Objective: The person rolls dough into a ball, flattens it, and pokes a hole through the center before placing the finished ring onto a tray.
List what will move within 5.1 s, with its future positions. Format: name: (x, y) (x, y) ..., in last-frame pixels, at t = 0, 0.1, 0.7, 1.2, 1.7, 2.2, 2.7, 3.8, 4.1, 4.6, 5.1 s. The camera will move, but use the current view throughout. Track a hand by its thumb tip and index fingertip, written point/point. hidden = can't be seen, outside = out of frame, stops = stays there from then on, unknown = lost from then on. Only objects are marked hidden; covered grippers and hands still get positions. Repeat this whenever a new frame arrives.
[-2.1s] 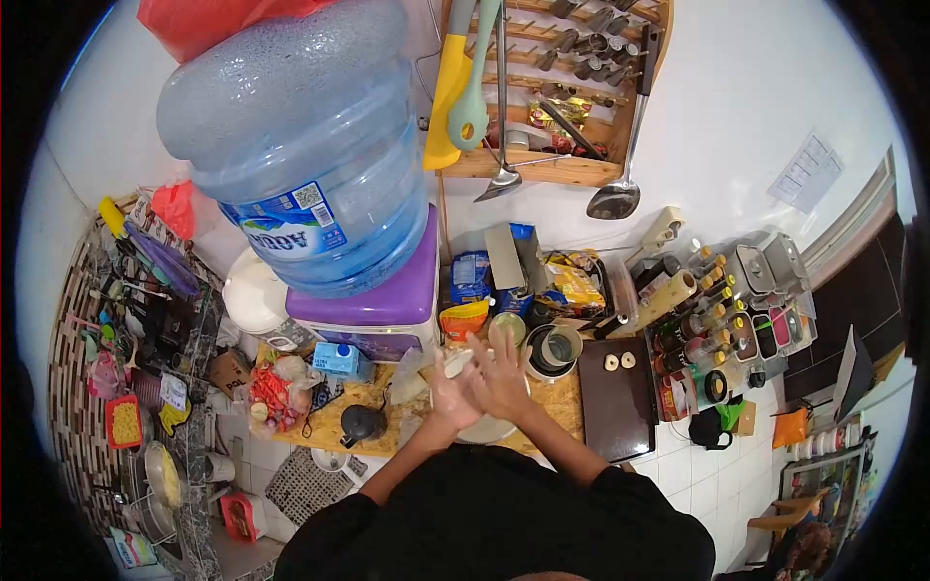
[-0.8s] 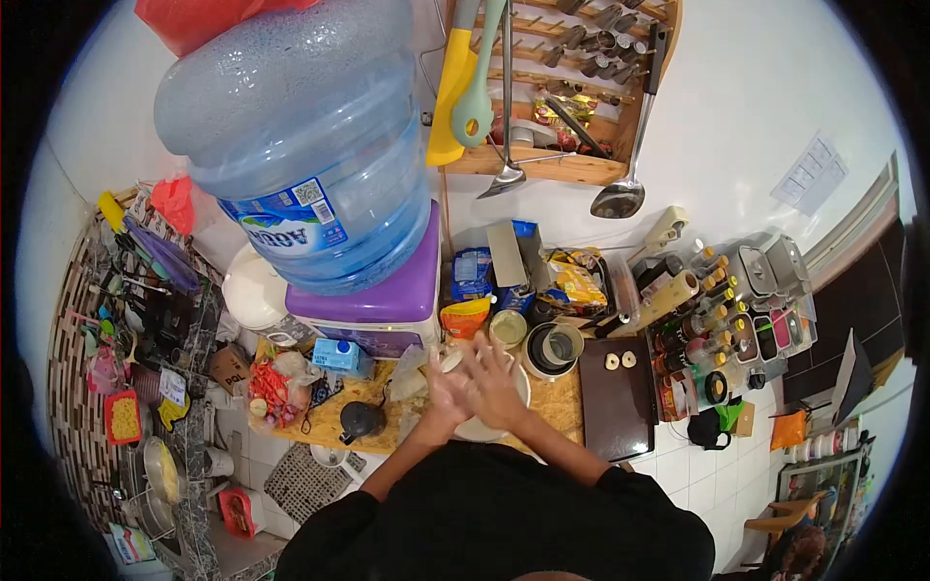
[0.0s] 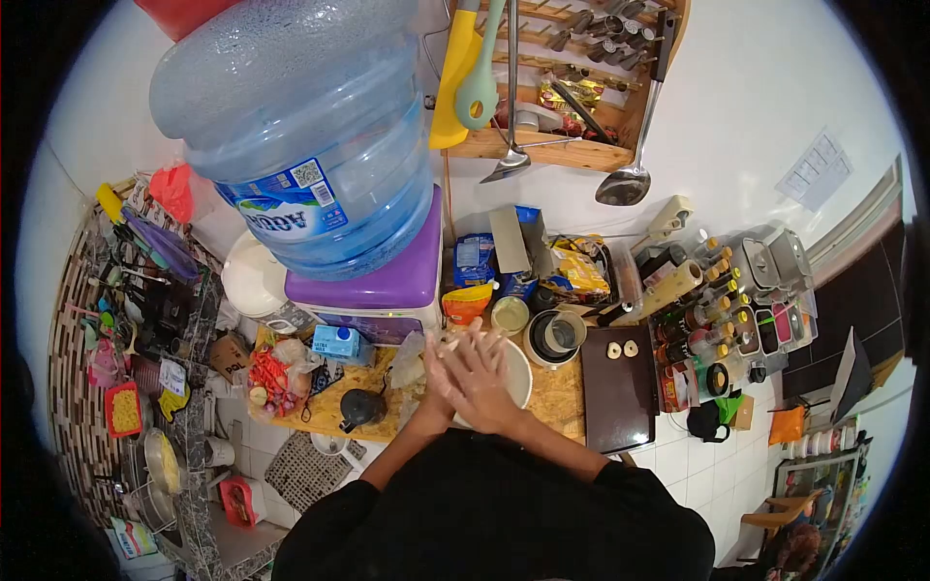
small pale dough piece: (457, 350) (458, 351) hidden hidden hidden (471, 363) (465, 362) (451, 355) (448, 357) (454, 360) (461, 359)
left hand: (428, 336)/(479, 319) (436, 335)/(490, 326) (448, 338)/(496, 337) (447, 337)/(505, 328) (435, 339)/(490, 329) (419, 322)/(483, 302) (421, 317)/(479, 296) (404, 313)/(464, 287) (401, 315)/(460, 285) (412, 316)/(470, 292) (417, 318)/(476, 297)
right hand: (444, 388)/(445, 344) (465, 357)/(475, 317) (456, 347)/(467, 306) (445, 362)/(455, 317) (442, 370)/(444, 326) (489, 355)/(487, 318) (472, 391)/(470, 357) (465, 392)/(456, 358) (465, 395)/(457, 363) (466, 385)/(464, 346) (470, 388)/(468, 360)

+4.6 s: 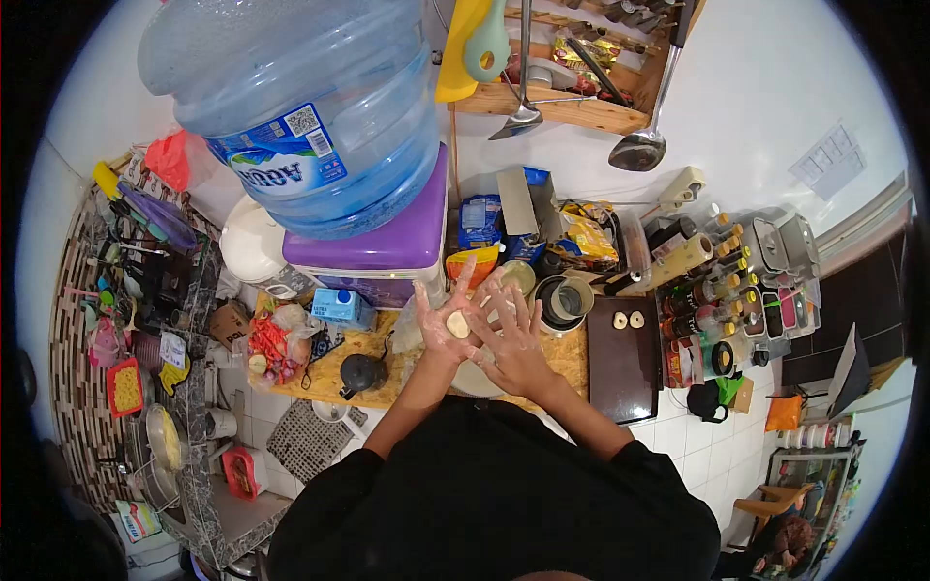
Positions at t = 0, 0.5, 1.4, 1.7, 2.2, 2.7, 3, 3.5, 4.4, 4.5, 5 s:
left hand: (415, 277)/(476, 253) (420, 280)/(482, 258) (417, 280)/(481, 257) (421, 281)/(485, 260) (432, 282)/(493, 265) (419, 282)/(479, 260) (419, 282)/(481, 260) (422, 282)/(485, 260) stops
right hand: (469, 351)/(469, 309) (474, 354)/(472, 324) (484, 346)/(476, 316) (487, 342)/(479, 311) (485, 346)/(478, 318) (488, 347)/(481, 329) (486, 349)/(481, 332) (486, 347)/(479, 320) (481, 352)/(473, 325) (483, 354)/(475, 324) (475, 351)/(470, 323)

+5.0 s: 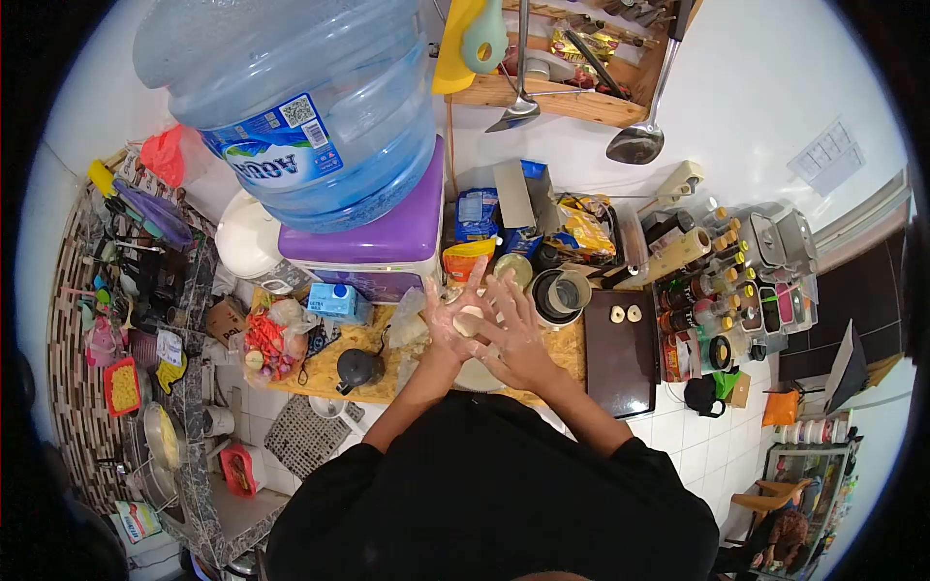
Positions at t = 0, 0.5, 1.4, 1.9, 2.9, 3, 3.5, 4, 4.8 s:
small pale dough piece: (468, 320) (461, 316) (464, 319) (471, 327) (491, 299) (491, 299) (490, 302) stops
left hand: (424, 274)/(487, 255) (414, 272)/(480, 250) (418, 273)/(478, 253) (430, 275)/(484, 264) (481, 299)/(484, 292) (483, 300)/(484, 293) (484, 308)/(486, 296) (482, 307)/(485, 298) (478, 302)/(482, 298)
right hand: (472, 345)/(468, 316) (475, 353)/(470, 326) (480, 341)/(470, 320) (481, 327)/(484, 319) (498, 303)/(492, 297) (499, 302)/(492, 296) (497, 298)/(491, 293) (499, 297)/(492, 296) (494, 305)/(489, 302)

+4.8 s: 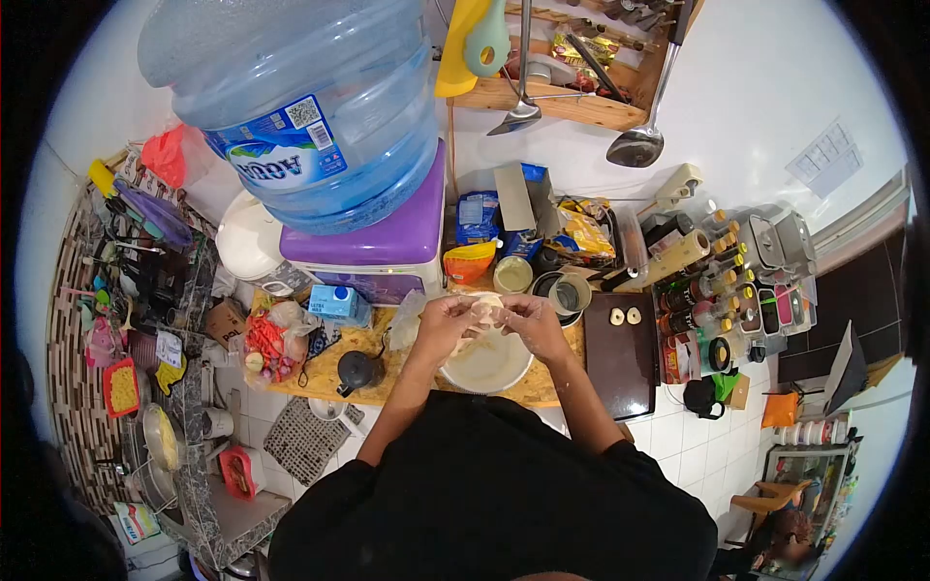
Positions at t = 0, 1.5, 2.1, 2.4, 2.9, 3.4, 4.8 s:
small pale dough piece: (487, 309) hidden (453, 311) (454, 312) (457, 313) (460, 314) hidden
left hand: (479, 305)/(483, 301) (430, 285)/(472, 271) (428, 287)/(486, 275) (421, 287)/(468, 269) (423, 287)/(478, 271) (443, 296)/(503, 286) (448, 291)/(504, 275)
right hand: (495, 308)/(490, 304) (453, 344)/(439, 306) (476, 307)/(480, 265) (448, 344)/(443, 297) (454, 337)/(456, 290) (468, 300)/(476, 258) (436, 343)/(432, 294)

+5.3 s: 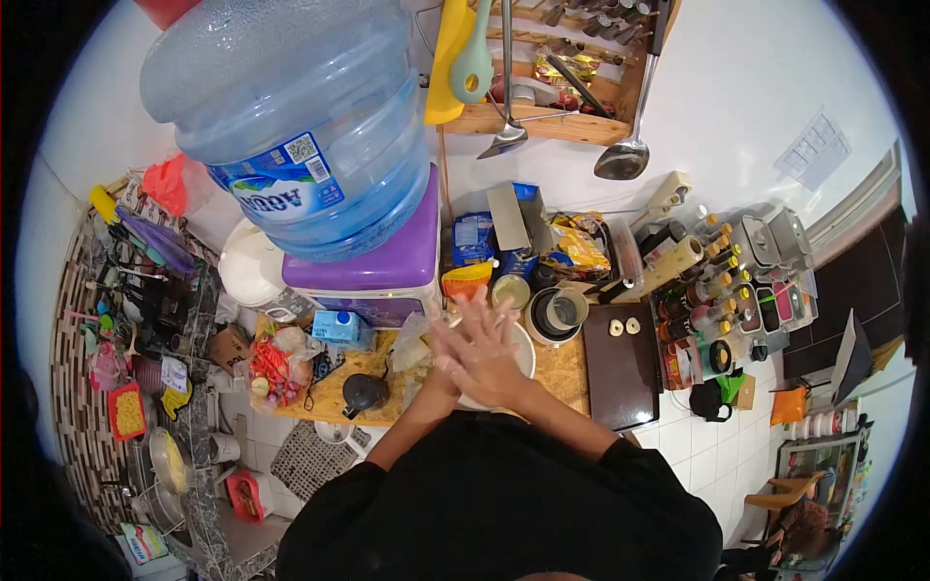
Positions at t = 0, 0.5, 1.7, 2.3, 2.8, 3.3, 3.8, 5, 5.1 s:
left hand: (423, 305)/(475, 282) (419, 302)/(475, 281) (429, 315)/(463, 284) (424, 300)/(472, 280) (423, 303)/(477, 281) (425, 302)/(477, 280) (426, 303)/(476, 283) (447, 307)/(477, 283) (434, 308)/(464, 284)
right hand: (441, 360)/(433, 315) (457, 342)/(456, 303) (442, 335)/(443, 300) (462, 331)/(457, 294) (461, 328)/(459, 290) (467, 321)/(469, 284) (470, 315)/(469, 284) (450, 314)/(449, 280) (442, 335)/(441, 298)

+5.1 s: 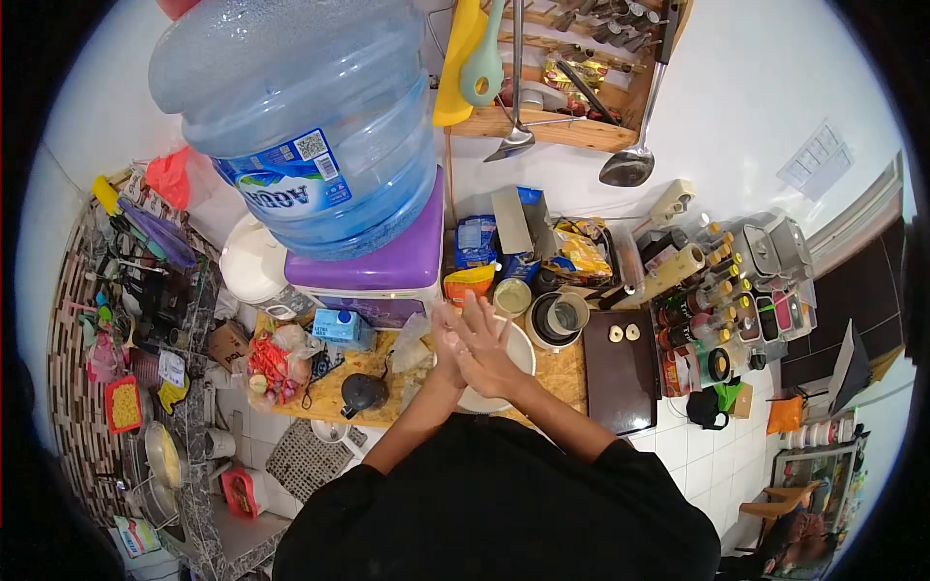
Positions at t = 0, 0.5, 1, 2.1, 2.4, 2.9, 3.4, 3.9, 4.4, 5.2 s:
left hand: (436, 309)/(467, 286) (427, 332)/(457, 290) (429, 311)/(480, 286) (436, 306)/(491, 287) (430, 310)/(479, 288) (435, 318)/(472, 283) (429, 302)/(478, 277) (426, 303)/(477, 281) (430, 298)/(482, 276) (435, 305)/(479, 280)
right hand: (445, 337)/(444, 300) (442, 344)/(440, 301) (454, 345)/(454, 300) (469, 318)/(473, 279) (446, 351)/(445, 306) (451, 348)/(448, 307) (464, 335)/(459, 297) (457, 328)/(461, 288) (467, 314)/(470, 279) (465, 315)/(464, 283)

